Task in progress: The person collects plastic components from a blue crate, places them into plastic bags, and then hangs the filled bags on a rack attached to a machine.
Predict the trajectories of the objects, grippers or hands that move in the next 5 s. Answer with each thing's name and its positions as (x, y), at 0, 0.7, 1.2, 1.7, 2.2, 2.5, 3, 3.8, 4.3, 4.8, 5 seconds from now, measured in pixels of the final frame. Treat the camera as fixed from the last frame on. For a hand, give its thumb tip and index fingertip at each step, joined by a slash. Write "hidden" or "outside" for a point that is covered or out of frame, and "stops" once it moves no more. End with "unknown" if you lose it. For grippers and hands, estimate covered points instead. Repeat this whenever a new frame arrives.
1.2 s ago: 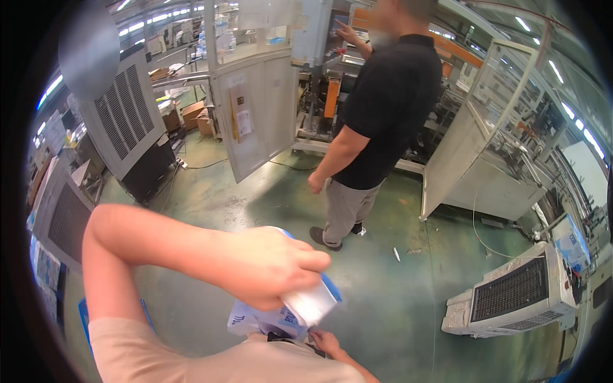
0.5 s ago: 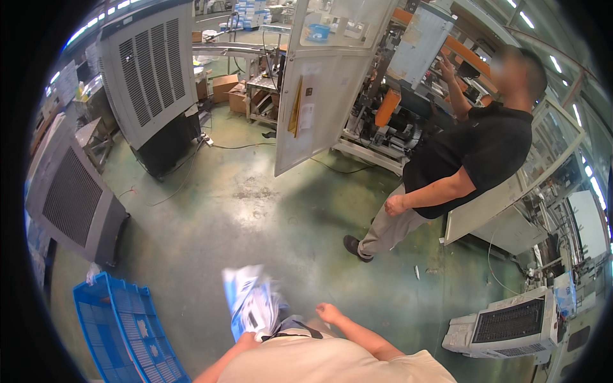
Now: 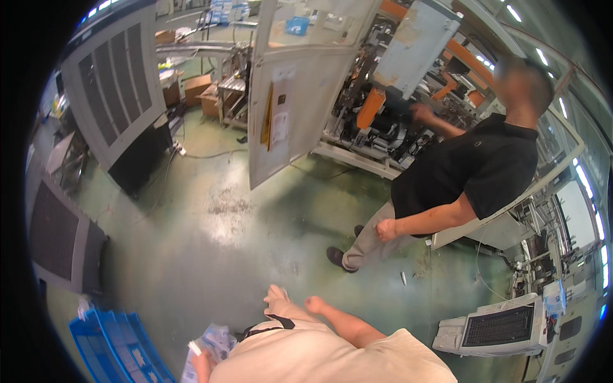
stack of blue and white plastic bags: (211, 349) (250, 268) (291, 275) (353, 229) (343, 189) (326, 184) (318, 195) (327, 192) (350, 193) stops
single blue and white plastic bag: hidden hidden hidden hidden hidden hidden hidden hidden (426, 111) (410, 152) (384, 166)
left hand: (208, 351)/(206, 350) (231, 267)/(226, 272) (287, 265)/(279, 268) (332, 219)/(328, 224) (331, 183)/(325, 187) (313, 181)/(309, 185) (300, 188)/(297, 194) (312, 195)/(311, 194) (336, 190)/(333, 194) stops
right hand: (303, 303)/(304, 302) (318, 321)/(319, 323) (338, 319)/(338, 319) (379, 203)/(377, 197) (381, 157)/(377, 158) (370, 163)/(368, 164) (351, 172)/(348, 172) (370, 221)/(367, 223) (401, 172)/(399, 173) (396, 144)/(395, 142) (387, 150)/(387, 152)

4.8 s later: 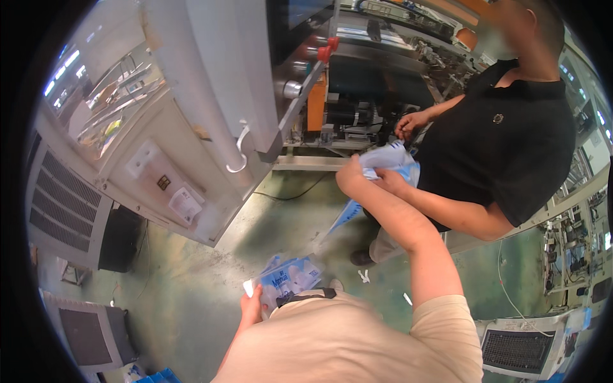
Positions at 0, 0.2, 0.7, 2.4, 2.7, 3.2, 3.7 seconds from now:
stack of blue and white plastic bags: (285, 280) (281, 282) (239, 266) (258, 273) (254, 270) (269, 261) (273, 276)
single blue and white plastic bag: (378, 172) (336, 213) (293, 251) (281, 267) (284, 270) (296, 276) (293, 274)
left hand: (259, 285)/(260, 288) (257, 284)/(259, 286) (220, 245)/(230, 247) (247, 254)/(250, 262) (233, 249)/(237, 257) (251, 282)/(253, 283) (256, 280)/(258, 280)
right hand: (344, 180)/(344, 174) (326, 199)/(330, 198) (307, 248)/(300, 254) (297, 261)/(299, 258) (302, 259)/(307, 256) (338, 255)/(339, 253) (343, 192)/(341, 189)

